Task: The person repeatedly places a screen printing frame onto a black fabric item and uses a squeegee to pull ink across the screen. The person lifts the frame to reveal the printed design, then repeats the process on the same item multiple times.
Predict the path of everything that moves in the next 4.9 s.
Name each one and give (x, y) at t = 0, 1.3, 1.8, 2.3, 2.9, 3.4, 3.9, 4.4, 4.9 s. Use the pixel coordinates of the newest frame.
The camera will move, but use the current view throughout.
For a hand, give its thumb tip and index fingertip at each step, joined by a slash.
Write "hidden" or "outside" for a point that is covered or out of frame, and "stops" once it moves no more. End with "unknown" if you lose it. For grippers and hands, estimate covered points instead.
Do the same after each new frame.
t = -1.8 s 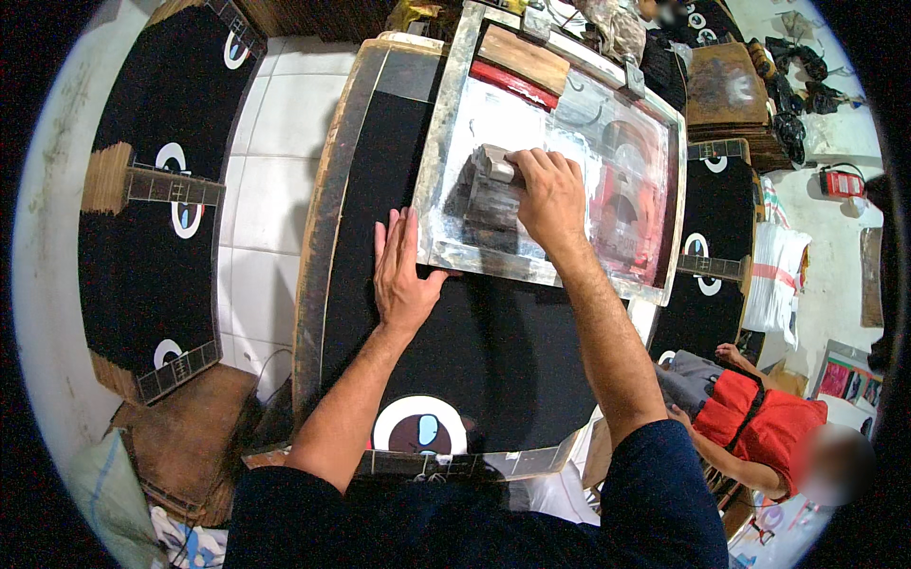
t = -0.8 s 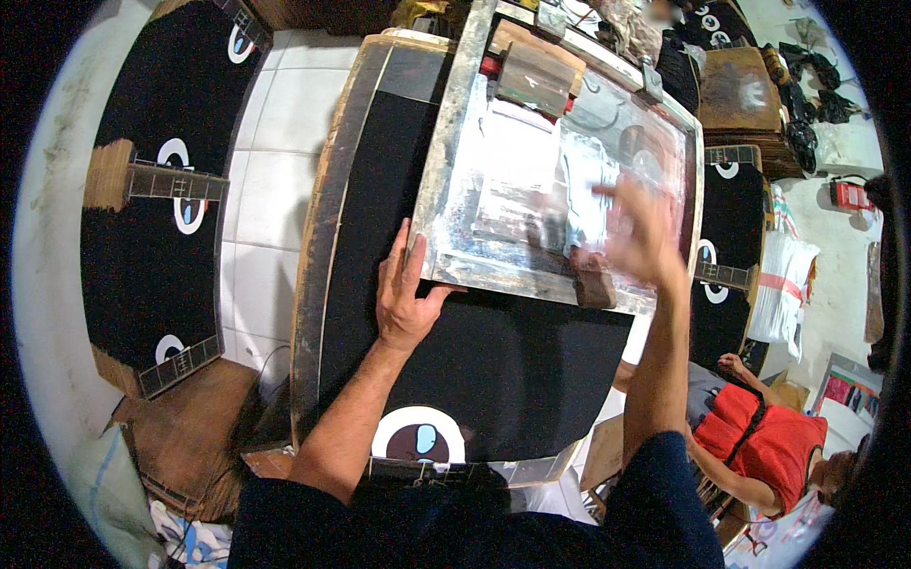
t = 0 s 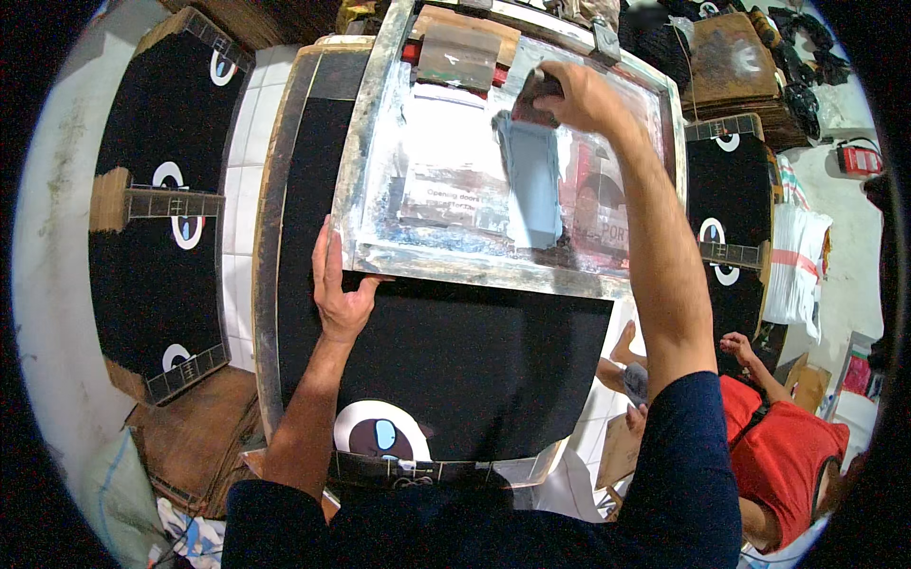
screen printing frame: (512, 149) outside outside outside outside outside outside (687, 21) outside
board with black eye-print fabric: hidden hidden hidden (270, 268) (213, 471) (338, 315) (348, 277) (454, 322) (434, 316)
left hand: (390, 270)/(338, 229) (277, 331)/(273, 334) (333, 435)/(337, 434) (250, 389)/(251, 390) (270, 557)/(266, 556) (437, 447)/(414, 422) (222, 407)/(240, 406) (265, 391)/(278, 404) (296, 414)/(271, 403)

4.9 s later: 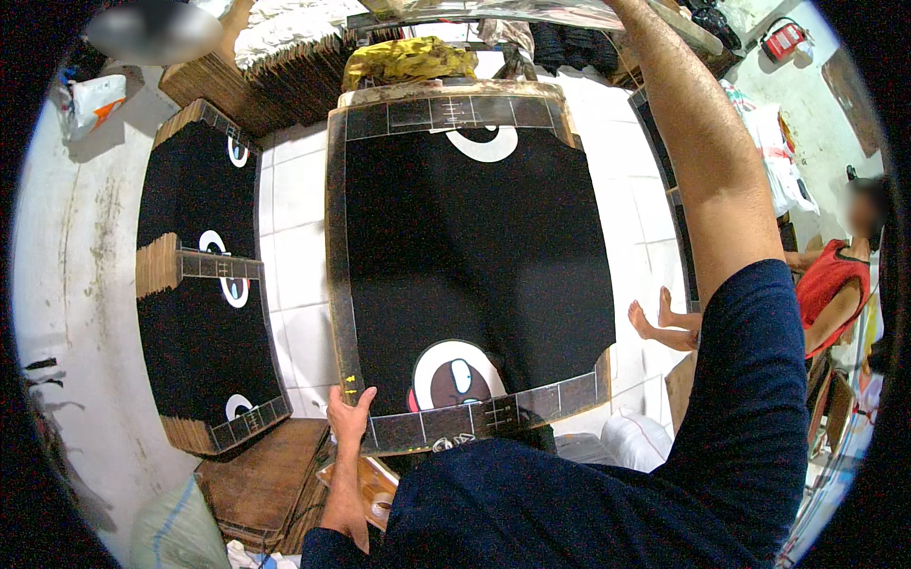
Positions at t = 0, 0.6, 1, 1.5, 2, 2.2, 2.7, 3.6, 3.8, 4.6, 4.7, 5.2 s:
screen printing frame: (512, 11) (520, 7) (525, 4) outside (522, 18) (514, 104) (495, 126) (489, 125) (492, 124) (475, 120) stops
wide gray squeegee: hidden hidden hidden hidden hidden (440, 69) (440, 69) (440, 69) (440, 69) (423, 81) (416, 79) (421, 99)
small dark red squeegee: hidden hidden hidden hidden hidden (550, 126) (503, 105) (502, 130) (506, 133) (506, 166) stops
left hand: (373, 387)/(349, 388) (369, 379)/(333, 379) (394, 330)/(352, 307) (504, 174)/(496, 134) (421, 100)/(414, 77) (393, 175)/(414, 171) (439, 232)/(386, 197) (439, 235)/(386, 201) (440, 233)/(388, 201) (448, 231)/(389, 201) unknown
right hand: outside outside outside outside outside (524, 141)/(541, 127) (512, 123)/(503, 113) (518, 149)/(514, 139) (527, 155)/(522, 146) (446, 105)/(439, 79) (444, 99)/(435, 77) (456, 115)/(443, 103)

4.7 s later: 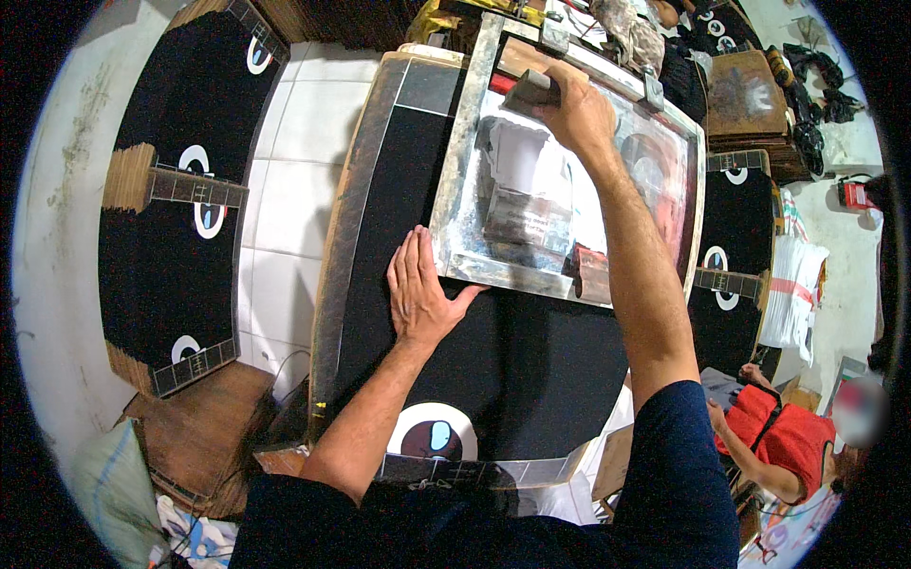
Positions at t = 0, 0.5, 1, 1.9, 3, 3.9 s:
screen printing frame: (573, 166) (577, 168) (583, 173) (575, 163) (589, 180) (621, 207)
wide gray squeegee: (541, 92) (537, 132) (537, 181) (546, 105) (578, 95) (578, 95)
small dark red squeegee: (594, 273) (594, 273) (594, 273) (594, 273) (612, 249) (628, 303)
right hand: (541, 109)/(542, 75) (548, 141)/(540, 119) (540, 190)/(534, 179) (547, 123)/(554, 89) (610, 250)/(615, 232) (602, 293)/(631, 273)

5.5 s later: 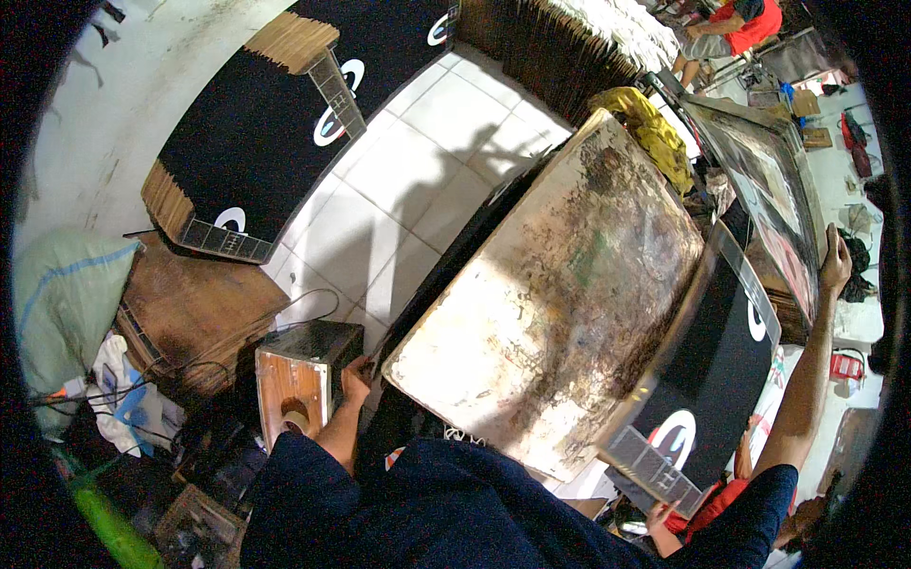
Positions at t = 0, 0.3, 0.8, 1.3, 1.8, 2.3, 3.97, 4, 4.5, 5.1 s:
screen printing frame: (754, 199) (764, 193) (767, 191) (762, 197) (762, 197) (764, 199) (779, 230) (781, 230) (781, 242) (781, 242)
board with black eye-print fabric: (455, 256) (455, 256) (464, 249) (447, 263) (444, 255) (447, 257) (538, 270) (537, 268) (594, 318) (556, 321)
left hand: (363, 364)/(366, 353) (362, 343)/(364, 337) (401, 366)/(401, 348) (396, 362)/(388, 341) (387, 356)/(387, 347) (360, 353)/(366, 336) (361, 281)/(327, 277) (354, 279)/(331, 281) (407, 306)/(401, 329) (401, 361)/(376, 338)
right hand: (834, 229)/(833, 223) (834, 230)/(833, 221) (838, 235)/(839, 215) (835, 241)/(840, 217) (836, 236)/(833, 223) (839, 234)/(837, 223) (808, 217)/(812, 218) (808, 219)/(812, 219) (815, 237)/(816, 244) (821, 229)/(820, 236)

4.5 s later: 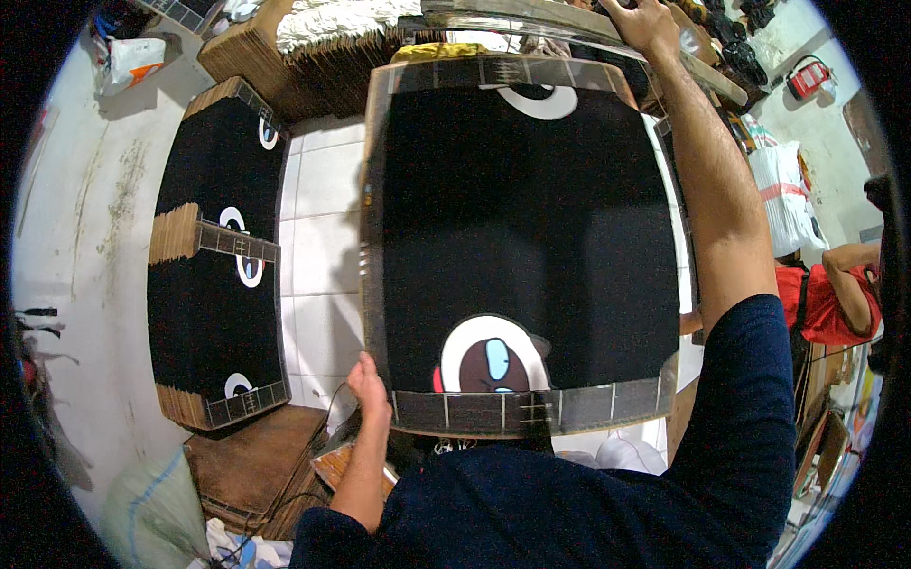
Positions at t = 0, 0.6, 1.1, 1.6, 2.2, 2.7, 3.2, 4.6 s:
screen printing frame: (584, 31) (584, 31) (570, 33) (579, 40) (536, 138) (528, 139) stops
wide gray squeegee: hidden hidden hidden hidden (481, 86) (481, 86) (481, 86) (480, 121)
small dark red squeegee: hidden hidden hidden outside (553, 161) (532, 104) (531, 104) hidden
board with black eye-print fabric: (520, 242) (492, 271) (492, 260) (501, 248) (493, 258) stops
left hand: (360, 352)/(371, 372) (386, 394)/(361, 391) (386, 375)/(350, 371) (405, 290)/(362, 273) (456, 216)/(407, 199) (469, 233)/(419, 197) (471, 234)/(421, 197) (478, 231)/(425, 196)
right hand: outside outside outside (589, 6)/(614, 7) (546, 176)/(549, 162) (537, 125)/(534, 116) (540, 123)/(539, 115) (495, 132)/(486, 118)

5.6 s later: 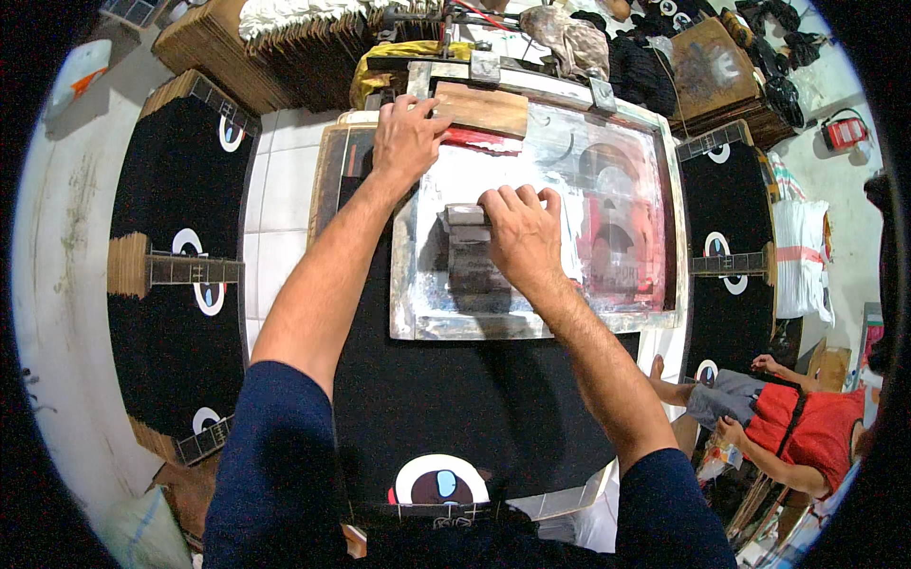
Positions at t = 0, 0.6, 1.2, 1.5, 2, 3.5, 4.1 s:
wide gray squeegee: (478, 220) (478, 144) (483, 155) (484, 222) (495, 202) (489, 212) (485, 124)
left hand: (442, 134)/(447, 115) (435, 111)/(435, 102) (457, 347)/(390, 278) (448, 331)/(394, 280) (451, 338)/(410, 296) stops
right hand: (499, 219)/(490, 207) (499, 168)/(489, 143) (501, 173)/(496, 158) (509, 229)/(499, 219) (507, 210)/(507, 178) (514, 219)/(505, 194) (575, 72)/(557, 68)

